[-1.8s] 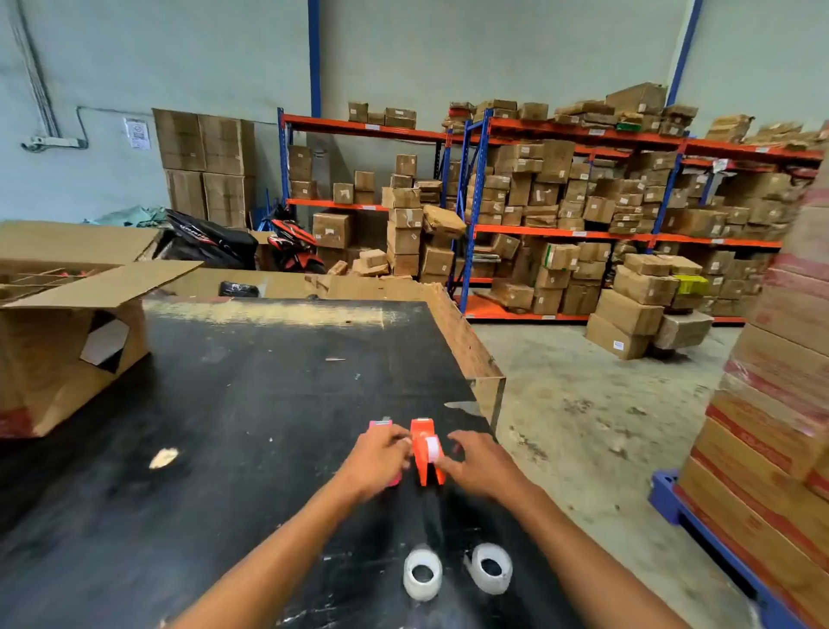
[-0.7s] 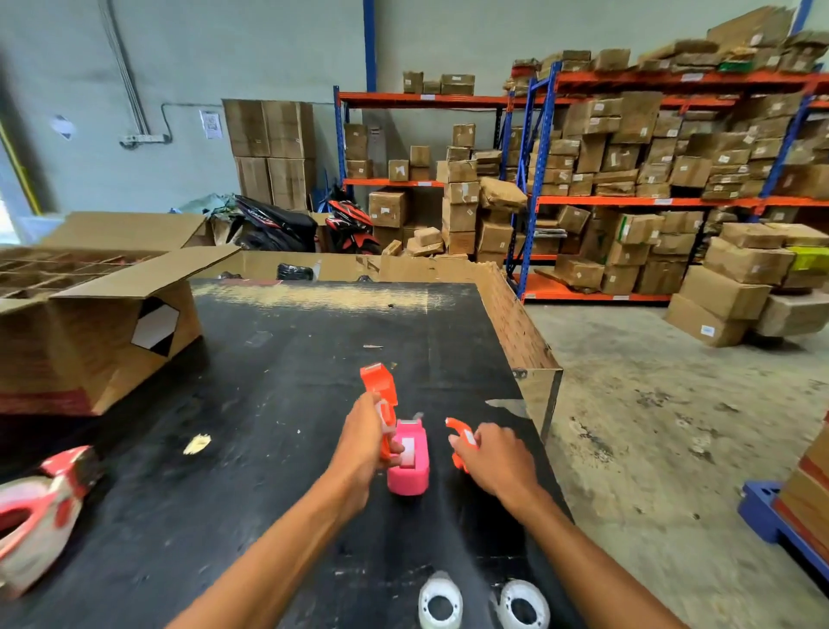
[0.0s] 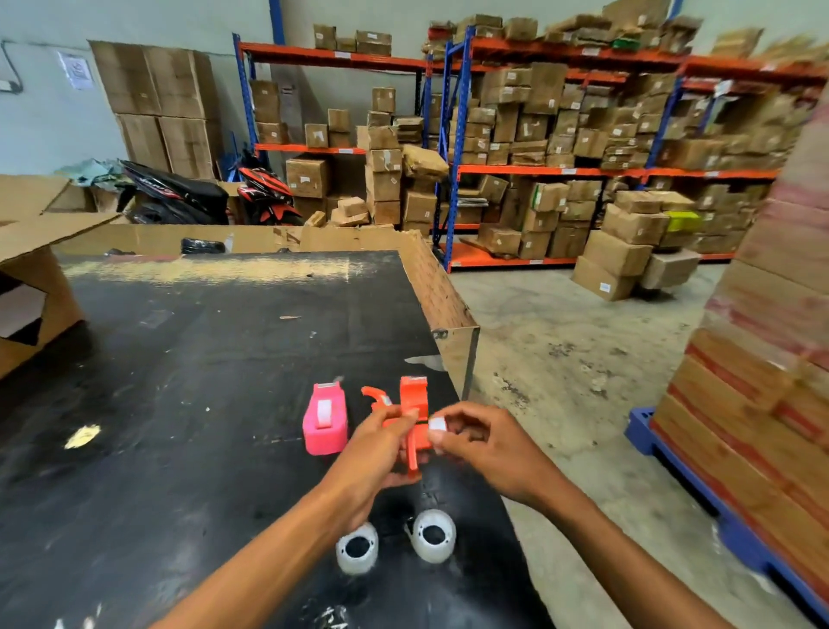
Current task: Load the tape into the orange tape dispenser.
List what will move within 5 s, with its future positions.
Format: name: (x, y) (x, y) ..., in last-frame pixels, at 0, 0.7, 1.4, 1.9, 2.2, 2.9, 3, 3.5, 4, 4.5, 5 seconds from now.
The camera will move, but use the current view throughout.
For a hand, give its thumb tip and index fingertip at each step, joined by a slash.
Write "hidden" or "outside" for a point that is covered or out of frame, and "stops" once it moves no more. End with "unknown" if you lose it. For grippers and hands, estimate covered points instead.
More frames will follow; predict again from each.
orange tape dispenser body: (413, 418) (370, 444) (288, 420) (290, 417) (335, 424) (331, 417) (330, 418) (322, 402) (312, 401) (312, 405) (328, 410)
orange dispenser side cover: (377, 397) (377, 397) (361, 414) (362, 404) (351, 422) (337, 427) (334, 427) (326, 411) (309, 409) (310, 418) (330, 418)
clear tape roll: (433, 534) (417, 506) (292, 435) (297, 427) (341, 434) (332, 435) (328, 436) (315, 419) (303, 418) (300, 433) (317, 432)
white empty tape core: (438, 425) (455, 478) (472, 530) stops
left hand: (418, 411)/(429, 414) (376, 445)/(374, 437) (272, 421)/(296, 414) (282, 415)/(298, 410) (326, 426)/(347, 421) (321, 420)/(342, 405) (314, 416)/(340, 403) (301, 395)/(332, 386) (288, 398)/(303, 370) (287, 406)/(296, 376) (308, 406)/(318, 374)
right hand: (426, 439)/(426, 428) (406, 523)/(411, 497) (370, 384)/(368, 394) (363, 407)/(375, 385) (358, 422)/(351, 407) (340, 429)/(330, 412) (338, 426)/(318, 423) (338, 401)/(326, 391) (310, 398)/(302, 378) (292, 426)/(292, 411) (320, 346)/(329, 352)

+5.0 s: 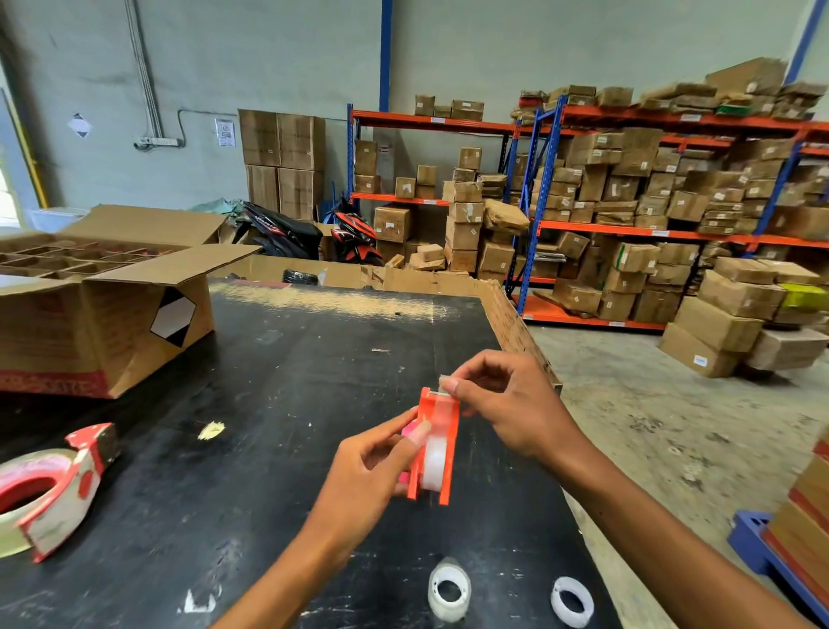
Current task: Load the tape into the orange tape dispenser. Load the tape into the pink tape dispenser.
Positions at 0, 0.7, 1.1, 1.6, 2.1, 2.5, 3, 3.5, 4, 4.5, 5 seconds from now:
orange tape dispenser body: (434, 442) (448, 443) (461, 409) (493, 435) (487, 444) (472, 449) stops
orange dispenser side cover: (451, 449) (463, 450) (476, 411) (507, 447) (501, 454) (483, 457) stops
clear tape roll: (434, 460) (442, 464) (459, 422) (493, 444) (487, 450) stops
clear tape roll: (448, 590) (448, 590) (448, 590) (448, 590) (448, 590) (448, 590) (448, 590) (448, 590) (448, 590) (444, 587) (419, 484)
white empty tape core: (418, 445) (418, 445) (418, 445) (418, 445) (418, 445) (418, 445) (431, 427) (451, 478) (496, 538) (498, 566) (500, 594)
clear plastic spindle: hidden hidden hidden hidden hidden hidden hidden (440, 472) (444, 523) (414, 539) (397, 487)
left hand: (429, 433)/(436, 405) (457, 453)/(449, 404) (462, 400)/(455, 396) (489, 439)/(511, 454) (481, 463)/(495, 458) (423, 476)/(410, 443) (414, 480)/(408, 434) (447, 465)/(458, 486) (445, 510)/(454, 513) (417, 534)/(420, 523) (391, 480)/(402, 470)
right hand: (442, 379)/(448, 386) (447, 388)/(454, 397) (481, 400)/(470, 395) (504, 442)/(488, 452) (506, 440)/(493, 442) (423, 455)/(424, 455) (420, 438)/(426, 424) (438, 487)/(439, 440) (485, 551)/(479, 520) (423, 597)/(445, 523) (420, 500)/(422, 457)

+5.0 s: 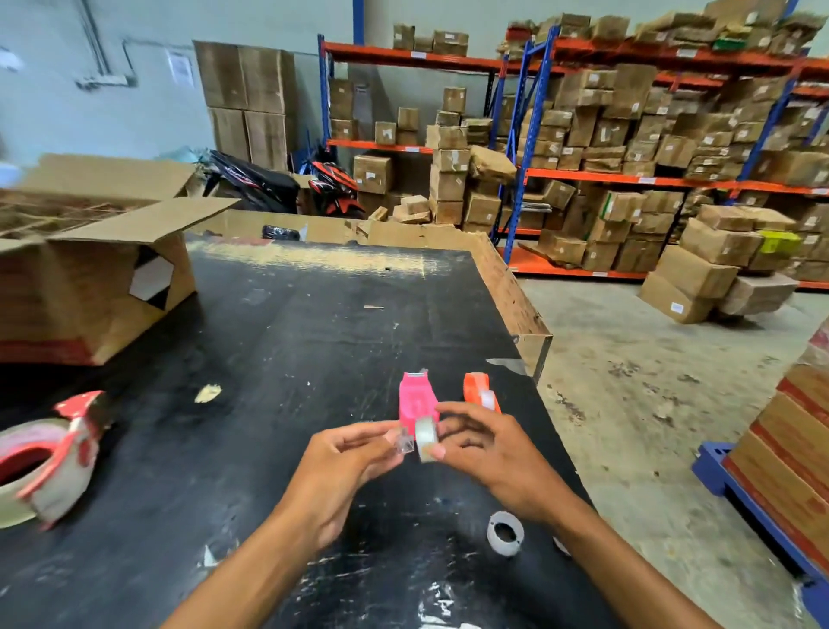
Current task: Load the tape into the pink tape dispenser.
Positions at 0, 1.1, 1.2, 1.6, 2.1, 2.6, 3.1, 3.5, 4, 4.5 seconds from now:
clear tape roll: (426, 438) (434, 423) (436, 420) (422, 416) (418, 388) (420, 398) (419, 403) (417, 399) stops
left hand: (399, 436)/(409, 427) (414, 415)/(428, 407) (424, 417)/(442, 413) (438, 418)/(440, 418) (445, 393)/(417, 385) (428, 407)/(421, 393) (429, 409)/(418, 394) (427, 408)/(420, 394) (429, 408)/(418, 393) (425, 410)/(415, 371)
right hand: (429, 454)/(427, 413) (435, 442)/(426, 394) (434, 438)/(424, 391) (429, 435)/(414, 393) (419, 374)/(417, 367) (420, 380)/(421, 386) (411, 392)/(419, 387) (411, 397)/(411, 392) (416, 376)/(417, 367) (414, 371)/(414, 362)

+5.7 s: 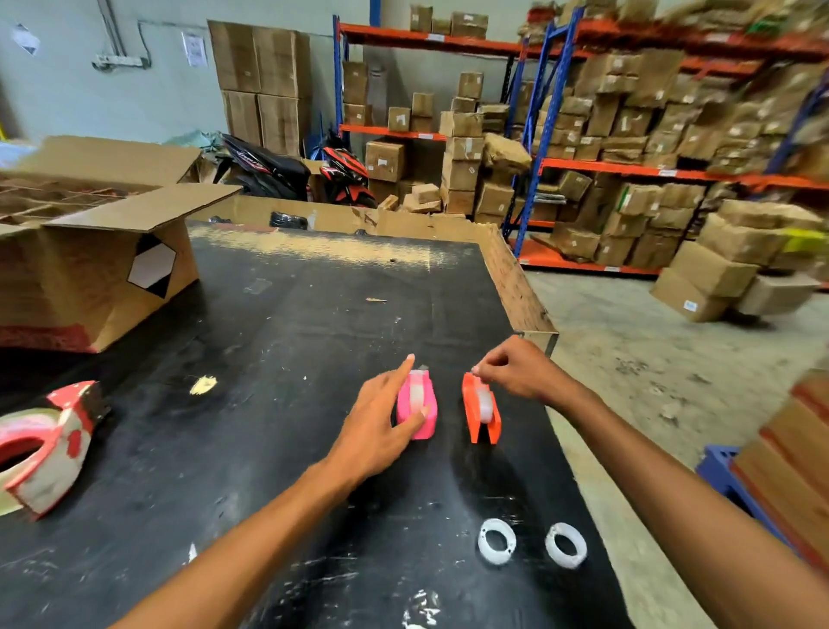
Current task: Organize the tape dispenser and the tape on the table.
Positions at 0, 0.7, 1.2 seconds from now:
white empty tape core: (565, 545) (512, 530) (359, 421)
white empty tape core: (496, 541) (428, 516) (288, 429)
left hand: (424, 412)/(410, 357) (444, 536)/(444, 509) (299, 433)/(297, 404)
right hand: (476, 372)/(483, 386) (491, 550)/(501, 528) (345, 429)/(348, 414)

